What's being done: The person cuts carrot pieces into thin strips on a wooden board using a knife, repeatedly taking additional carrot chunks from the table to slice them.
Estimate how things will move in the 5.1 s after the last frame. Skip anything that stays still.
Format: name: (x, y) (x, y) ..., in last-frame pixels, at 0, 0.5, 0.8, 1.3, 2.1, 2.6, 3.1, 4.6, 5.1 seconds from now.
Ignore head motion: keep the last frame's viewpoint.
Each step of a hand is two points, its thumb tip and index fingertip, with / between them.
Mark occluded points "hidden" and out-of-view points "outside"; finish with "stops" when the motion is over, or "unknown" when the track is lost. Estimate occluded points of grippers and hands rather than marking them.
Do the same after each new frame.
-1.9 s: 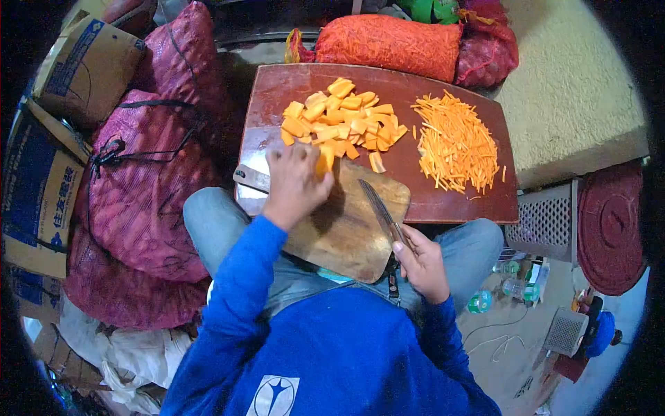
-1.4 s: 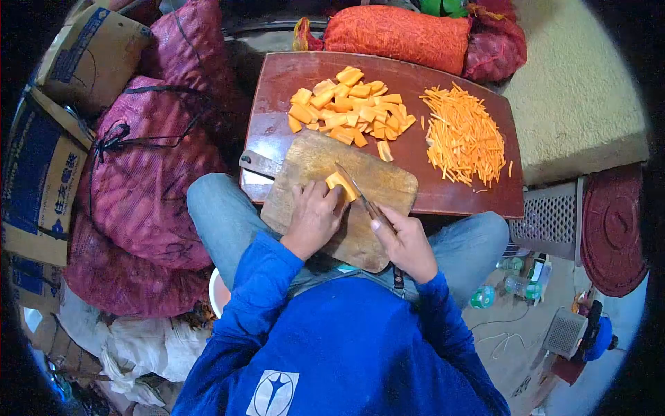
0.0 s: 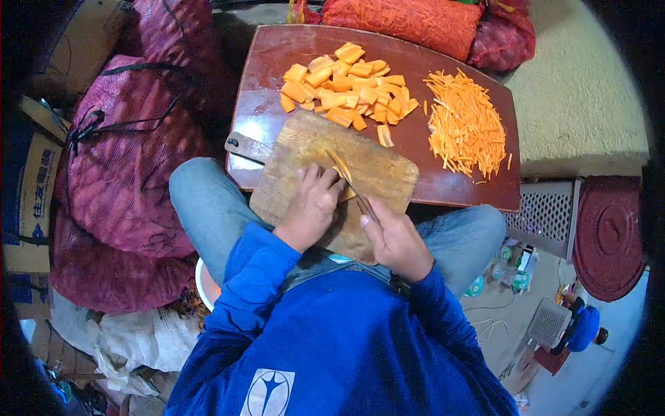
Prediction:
kitchen knife with brown handle: (357, 197) (365, 189) (366, 197) (354, 181) (336, 177) (341, 181) (333, 174) (344, 186) (341, 181)
right hand: (364, 216)/(362, 195) (375, 201)/(363, 189) (376, 222)/(373, 202) (364, 209)/(361, 187) (346, 201)/(345, 181) (354, 207)/(349, 185) (342, 198)/(341, 178) (354, 210)/(347, 191) (351, 205)/(347, 186)

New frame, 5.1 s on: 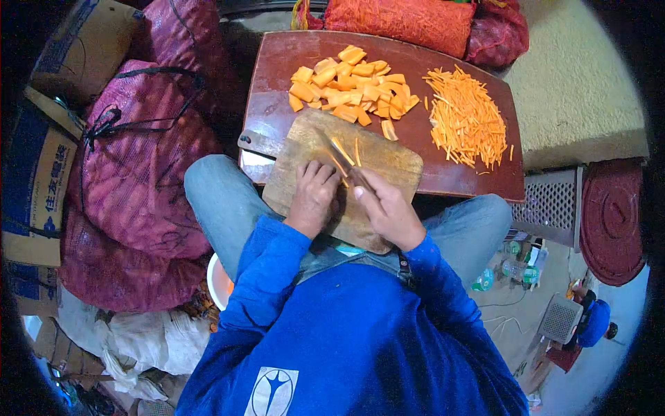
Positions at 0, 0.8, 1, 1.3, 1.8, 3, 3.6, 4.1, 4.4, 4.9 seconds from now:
kitchen knife with brown handle: (349, 171) (363, 183) (429, 161) (447, 153) (428, 152) (439, 160) (434, 165) (371, 193) (362, 198) (346, 186)
orange carrot piece: (342, 174) (349, 162) (411, 129) (433, 139) hidden hidden hidden hidden hidden hidden
orange carrot piece: hidden hidden hidden hidden hidden hidden (351, 163) (336, 168) stops
left hand: (332, 189)/(339, 175) (317, 156)/(313, 142) (327, 165)/(324, 152) (334, 173)/(333, 161) (363, 162)/(361, 152) (376, 101)/(372, 86) (344, 172)/(353, 148) (324, 188)/(332, 171) (325, 190)/(335, 173) (322, 186)/(329, 173)
right hand: (359, 192)/(354, 175) (372, 203)/(368, 188) (431, 176)/(430, 163) (452, 166)/(450, 157) (430, 178)/(439, 154) (436, 173)/(443, 153) (431, 184)/(439, 160) (382, 222)/(379, 192) (369, 224)/(367, 193) (359, 210)/(355, 185)

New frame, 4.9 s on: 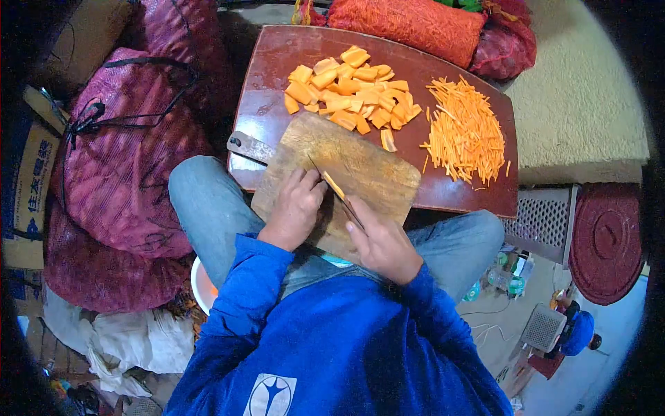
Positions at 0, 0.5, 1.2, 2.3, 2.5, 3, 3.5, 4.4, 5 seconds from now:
kitchen knife with brown handle: (342, 201) (339, 193) (351, 189) (411, 180) (408, 192) (413, 186) (395, 208) (374, 223) (361, 206)
orange carrot piece: hidden hidden hidden hidden hidden (373, 102) (354, 199) stops
left hand: (316, 198)/(323, 184) (314, 200)/(319, 187) (305, 189)/(307, 176) (336, 131)/(337, 119) (352, 112)/(358, 93) (370, 113)/(375, 102) (331, 215)/(346, 200) (337, 212)/(345, 198) (338, 211)/(343, 196)
right hand: (354, 227)/(352, 200) (350, 222)/(347, 194) (357, 220)/(358, 190) (417, 208)/(417, 198) (409, 212)/(412, 204) (415, 208)/(417, 203) (398, 229)/(400, 211) (382, 245)/(380, 225) (369, 234)/(368, 210)

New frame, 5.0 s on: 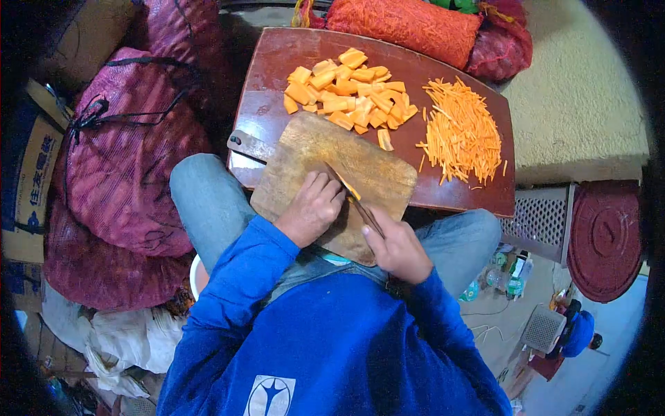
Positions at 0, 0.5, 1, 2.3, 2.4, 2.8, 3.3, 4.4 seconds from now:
kitchen knife with brown handle: (357, 203) (352, 195) (346, 183) (363, 195) (363, 196) (421, 184) (395, 185) (392, 185)
left hand: (335, 208)/(340, 193) (335, 206)/(340, 190) (332, 199)/(336, 185) (323, 195)/(327, 184) (322, 192)/(326, 183) (316, 186)/(316, 185) (320, 157)/(321, 150) (312, 153)/(326, 133)
right hand: (366, 230)/(364, 206) (361, 219)/(359, 197) (360, 210)/(360, 192) (368, 223)/(369, 201) (368, 225)/(369, 202) (424, 200)/(426, 184) (401, 205)/(404, 191) (394, 209)/(395, 204)

